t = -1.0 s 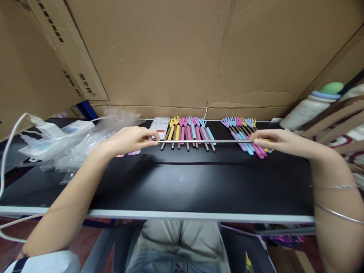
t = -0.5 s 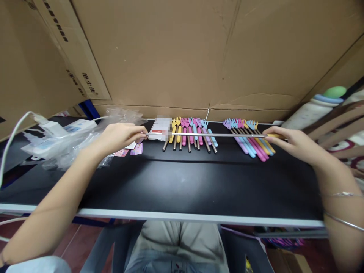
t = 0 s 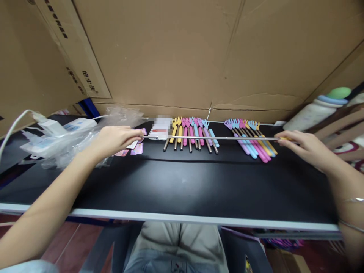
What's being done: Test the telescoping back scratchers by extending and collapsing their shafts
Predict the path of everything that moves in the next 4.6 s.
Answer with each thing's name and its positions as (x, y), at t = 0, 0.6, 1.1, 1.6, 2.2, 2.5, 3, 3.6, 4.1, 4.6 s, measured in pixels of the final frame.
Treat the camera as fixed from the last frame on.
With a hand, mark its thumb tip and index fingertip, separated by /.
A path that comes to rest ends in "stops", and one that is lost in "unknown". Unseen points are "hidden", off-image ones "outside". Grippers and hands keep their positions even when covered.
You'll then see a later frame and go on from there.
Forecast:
yellow telescoping back scratcher: (209, 138) (212, 136) (210, 136) (204, 138) (197, 126) (194, 125) (200, 132) (196, 133) (197, 135) (197, 142)
left hand: (141, 138)/(141, 137) (132, 133)/(132, 133) (125, 133)/(124, 132) (117, 131)/(117, 124) (104, 115)/(97, 109) (104, 117)/(95, 112) (118, 123)/(117, 117) (135, 131)/(131, 112) (141, 136)/(140, 117) (149, 142)/(150, 131)
right hand: (278, 141)/(274, 140) (295, 142)/(292, 141) unknown

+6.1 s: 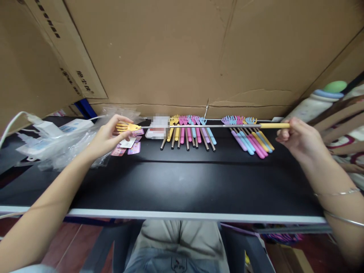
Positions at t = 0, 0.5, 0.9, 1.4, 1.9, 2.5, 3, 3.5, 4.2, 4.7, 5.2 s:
yellow telescoping back scratcher: (202, 127) (209, 125) (197, 131) (195, 134) (204, 139) (207, 147) (205, 131) (201, 129) (200, 125) (203, 121) (198, 118)
left hand: (134, 132)/(131, 125) (124, 127)/(120, 118) (136, 131)/(135, 128) (146, 132)/(143, 127) (162, 141)/(160, 138) (180, 148)/(177, 143) (139, 134)/(138, 132) (113, 131)/(115, 129) (97, 121)/(100, 119) (93, 116)/(92, 117) (92, 112)/(92, 112)
right hand: (285, 120)/(288, 124) (307, 120)/(312, 126) (268, 125)/(269, 129) (256, 131)/(261, 139) (249, 138)/(249, 142) (239, 149)/(233, 148) (276, 134)/(270, 135) unknown

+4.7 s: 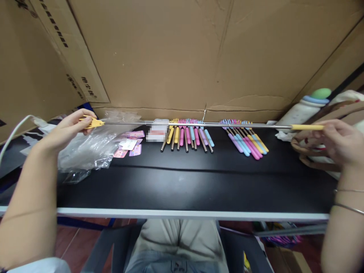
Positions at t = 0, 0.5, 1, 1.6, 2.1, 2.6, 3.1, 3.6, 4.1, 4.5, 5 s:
yellow telescoping back scratcher: (201, 124) (197, 121) (187, 123) (197, 128) (198, 139) (195, 136) (194, 138) (196, 142) (198, 140) (207, 123) (227, 123)
left hand: (97, 119)/(96, 120) (96, 116)/(95, 116) (90, 119)/(91, 116) (124, 127)/(123, 125) (157, 141)/(155, 134) (163, 142)/(160, 136) (174, 146)/(170, 139) (175, 147)/(171, 141) (178, 141)/(175, 131) (173, 138)/(174, 131) (175, 154)/(181, 149)
right hand: (318, 125)/(319, 128) (304, 122)/(310, 123) (283, 122)/(287, 129) (278, 122)/(275, 131) (251, 138)/(246, 143) (242, 140)/(237, 146) (226, 143)/(218, 147) (223, 147)/(219, 153) (210, 152)/(209, 149) (214, 135)/(212, 134) (227, 127)/(227, 123)

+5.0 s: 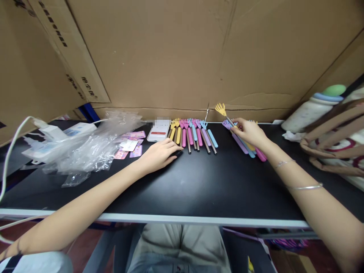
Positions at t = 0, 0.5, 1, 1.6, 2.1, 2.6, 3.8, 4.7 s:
yellow telescoping back scratcher: (232, 124) (230, 134) (229, 136) (230, 137) (227, 131) stops
light blue telescoping back scratcher: (210, 134) (210, 134) (210, 134) (210, 134) (210, 134) (211, 135) (216, 131) (173, 145)
light blue handle sleeve: (213, 138) (213, 138) (213, 138) (213, 138) (213, 138) (213, 137) (219, 133) (184, 149)
right hand: (231, 127)/(231, 122) (229, 135)/(226, 128) (228, 137)/(226, 132) (227, 133)/(223, 133) (212, 141)/(212, 139) (213, 143)/(213, 139) (225, 135)/(219, 132) (199, 157)/(190, 158)

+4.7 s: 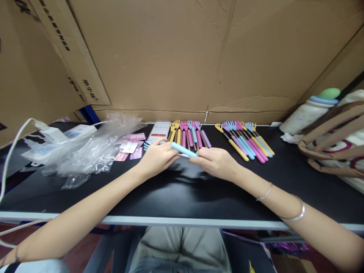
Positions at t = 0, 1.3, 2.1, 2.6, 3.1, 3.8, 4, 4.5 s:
light blue handle sleeve: (184, 151) (212, 138) (215, 151) (216, 147) (215, 147) (214, 148) stops
left hand: (180, 155)/(180, 153) (177, 151)/(175, 150) (176, 152)/(175, 151) (175, 152)/(174, 151) stops
right hand: (199, 158)/(190, 160) (217, 138)/(208, 138) (220, 150)/(213, 150) (219, 149)/(214, 148) (218, 147)/(213, 146) (217, 149)/(213, 149) stops

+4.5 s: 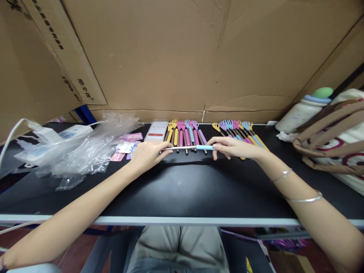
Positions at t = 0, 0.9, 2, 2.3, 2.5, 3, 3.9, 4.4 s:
light blue handle sleeve: (208, 148) (206, 144) (204, 154) (207, 151) (206, 149) (206, 148) (201, 158) (201, 156)
right hand: (212, 147)/(207, 149) (208, 146)/(205, 148) (208, 157)/(209, 163) (204, 155)/(205, 152) (202, 152)/(203, 149) (201, 151)/(203, 148) (197, 159)/(202, 164) (199, 153)/(203, 161)

